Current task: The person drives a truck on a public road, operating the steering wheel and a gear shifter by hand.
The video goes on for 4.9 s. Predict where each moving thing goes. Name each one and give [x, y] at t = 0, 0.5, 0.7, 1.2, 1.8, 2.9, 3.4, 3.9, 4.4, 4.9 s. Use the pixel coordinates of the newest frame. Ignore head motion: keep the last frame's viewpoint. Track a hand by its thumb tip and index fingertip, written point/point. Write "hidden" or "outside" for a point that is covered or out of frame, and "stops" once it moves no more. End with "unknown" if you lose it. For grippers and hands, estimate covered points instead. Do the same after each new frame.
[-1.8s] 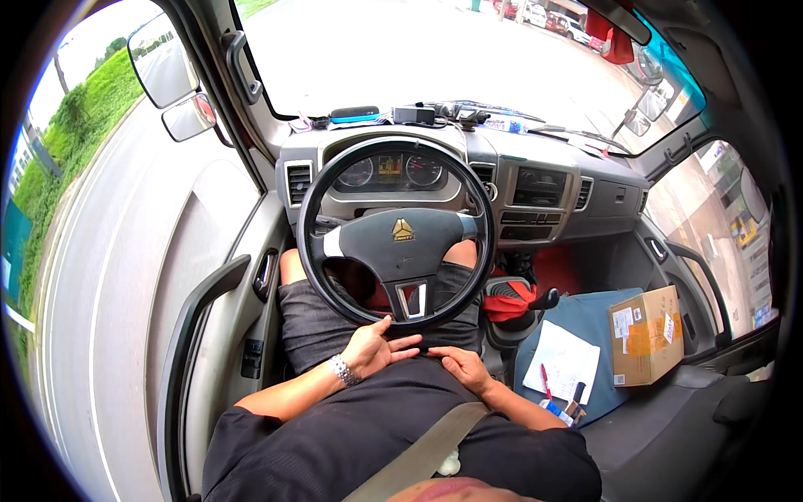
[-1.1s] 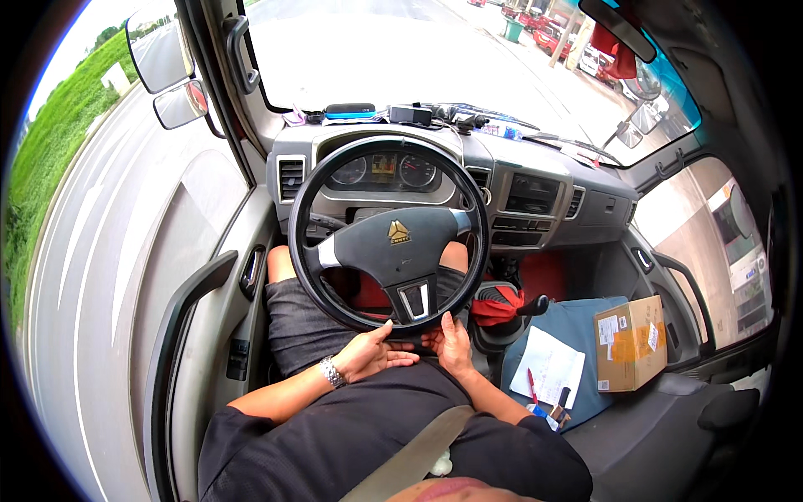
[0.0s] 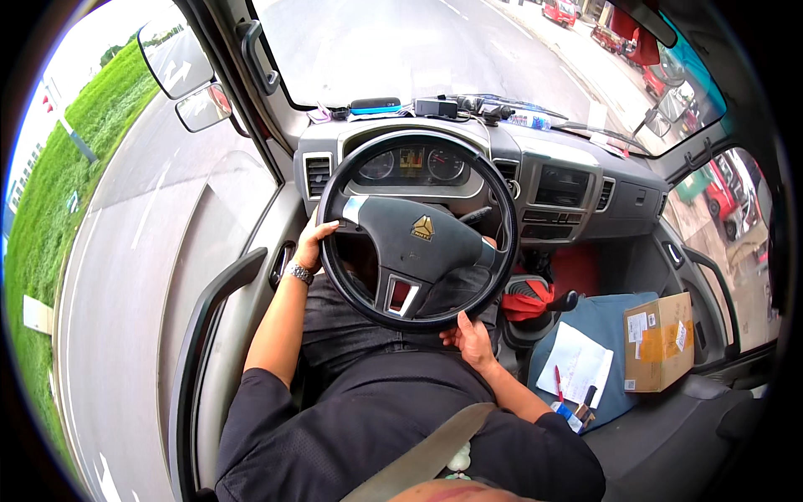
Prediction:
gear shifter with black knob and red cloth: [558, 302] [558, 302] [558, 302] [558, 302] [559, 297] [560, 300] [562, 289] [568, 279] [564, 266] [566, 277]
left hand: [334, 225]/[337, 206] [327, 242]/[322, 216] [332, 261]/[339, 249] [332, 277]/[352, 268] [341, 288]/[364, 282] [333, 274]/[357, 271] [325, 256]/[350, 251] [338, 267]/[373, 267] [347, 274]/[390, 275] [347, 291]/[394, 293]
right hand: [462, 313]/[449, 314] [465, 306]/[448, 305] [457, 311]/[446, 310] [470, 327]/[462, 323] [561, 284]/[566, 279] [565, 288]/[567, 277] [566, 271]/[566, 264] [575, 264]/[578, 256] [571, 245]/[571, 241] [572, 256]/[572, 251]

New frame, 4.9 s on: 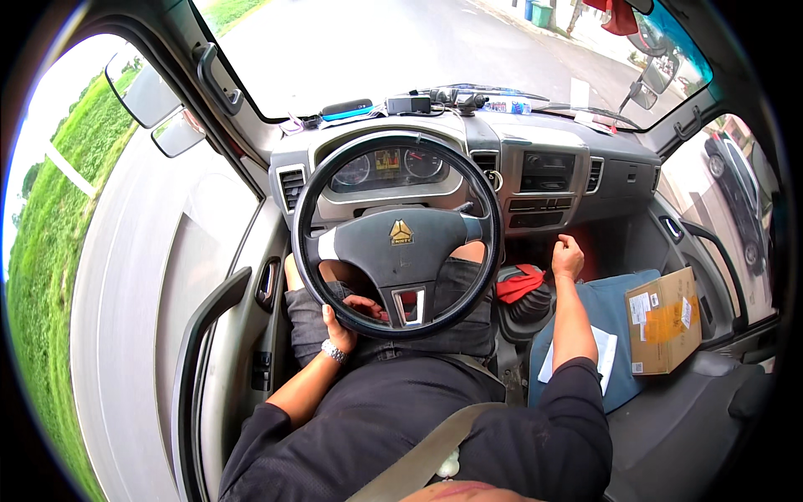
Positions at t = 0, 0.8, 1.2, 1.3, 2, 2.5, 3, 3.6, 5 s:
gear shifter with black knob and red cloth: [558, 262] [547, 259] [547, 253] [548, 256] [540, 259] [545, 255] [545, 256] [544, 258] [548, 262]
left hand: [319, 306]/[371, 301] [322, 301]/[366, 290] [318, 306]/[366, 290] [315, 311]/[363, 293] [314, 311]/[362, 294] [310, 306]/[363, 291] [311, 311]/[357, 291] [311, 312]/[359, 294] [318, 317]/[369, 303]
right hand: [562, 240]/[562, 235] [553, 235]/[552, 232] [552, 231]/[552, 227] [552, 233]/[551, 230] [546, 235]/[546, 232] [551, 232]/[552, 228] [550, 233]/[550, 229] [551, 234]/[551, 230] [558, 235]/[555, 237]

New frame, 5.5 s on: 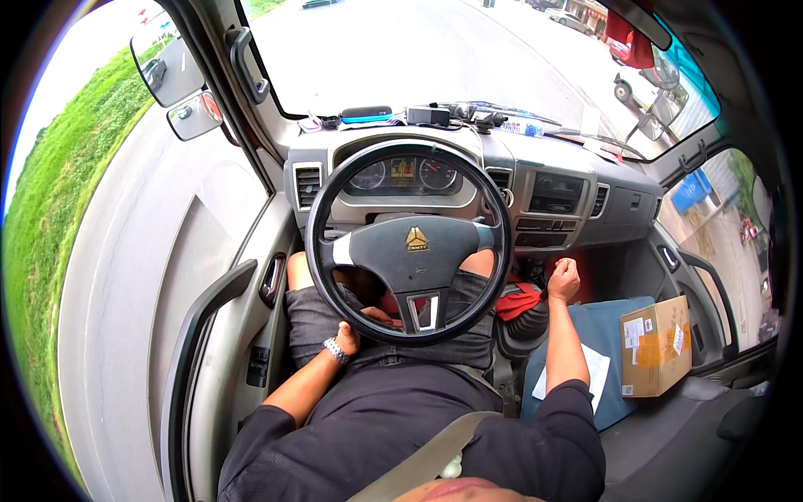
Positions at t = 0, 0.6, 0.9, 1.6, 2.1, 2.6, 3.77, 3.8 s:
left hand: [336, 327]/[389, 322] [345, 334]/[391, 326] [343, 328]/[395, 322] [329, 318]/[379, 305] [323, 315]/[374, 302] [321, 318]/[372, 304] [305, 295]/[349, 279] [304, 296]/[349, 280]

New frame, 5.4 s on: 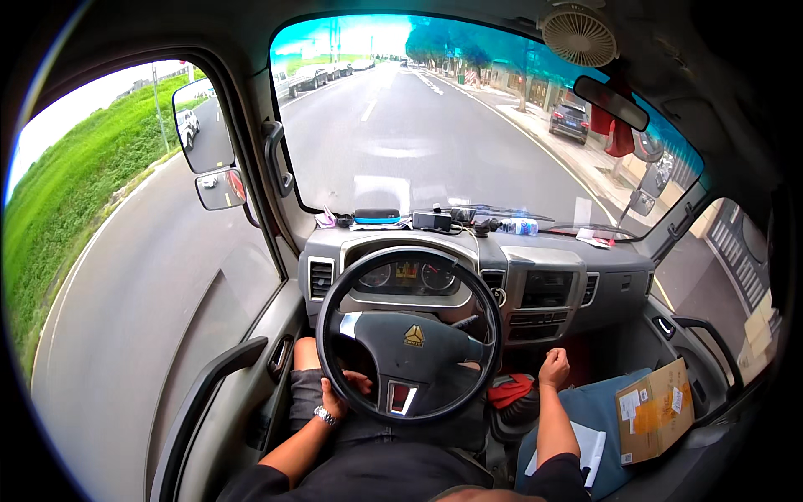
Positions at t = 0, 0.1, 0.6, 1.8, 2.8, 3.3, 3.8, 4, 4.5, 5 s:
left hand: [317, 381]/[364, 377] [320, 388]/[367, 387] [341, 414]/[367, 406] [319, 391]/[360, 383] [338, 399]/[371, 389] stops

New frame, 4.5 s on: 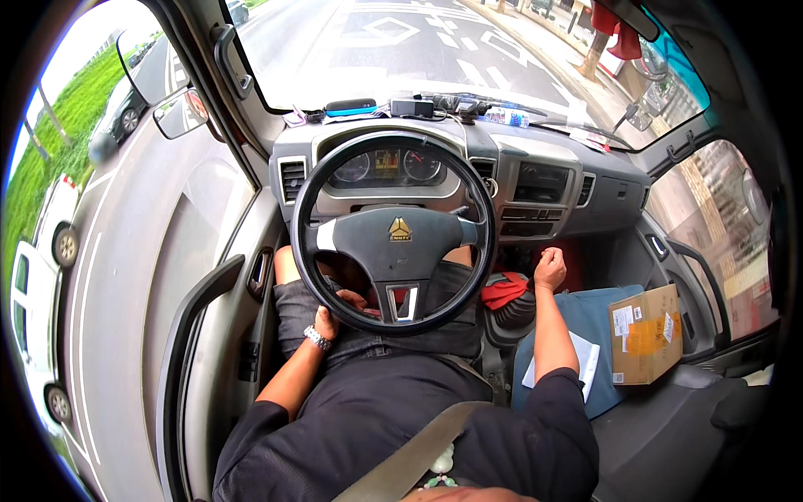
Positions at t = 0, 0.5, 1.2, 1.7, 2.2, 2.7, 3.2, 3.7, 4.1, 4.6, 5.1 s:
left hand: [316, 311]/[361, 301] [315, 313]/[362, 303] [323, 310]/[371, 300] [316, 313]/[363, 301] [314, 318]/[361, 305] [315, 315]/[364, 304] [317, 318]/[366, 307] [307, 308]/[355, 294] [303, 305]/[348, 287] [305, 300]/[351, 282] [308, 298]/[353, 281]

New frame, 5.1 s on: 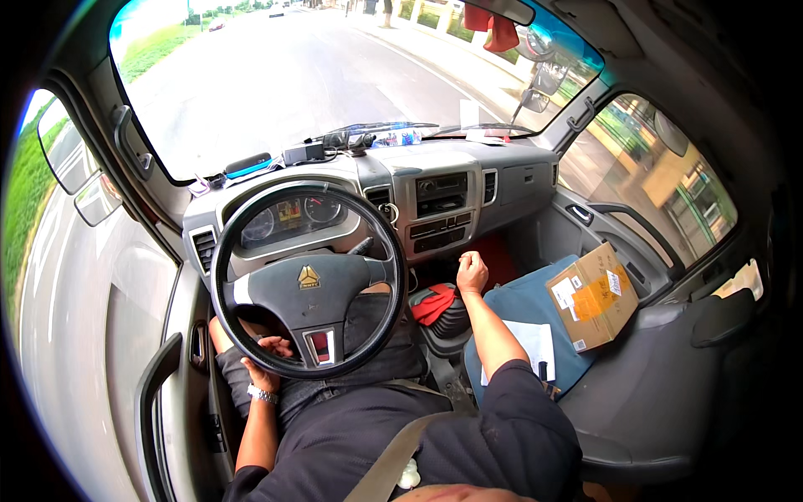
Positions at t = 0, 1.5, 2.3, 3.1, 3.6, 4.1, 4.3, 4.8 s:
black steering wheel: [309, 279] [290, 294] [287, 290] [300, 285] [301, 288] [296, 291] stops
left hand: [238, 365]/[277, 338] [228, 383]/[271, 355] [226, 375]/[268, 352] [232, 371]/[275, 347] [234, 373]/[275, 347] [225, 362]/[261, 348] [222, 354]/[252, 343] [210, 337]/[235, 327]

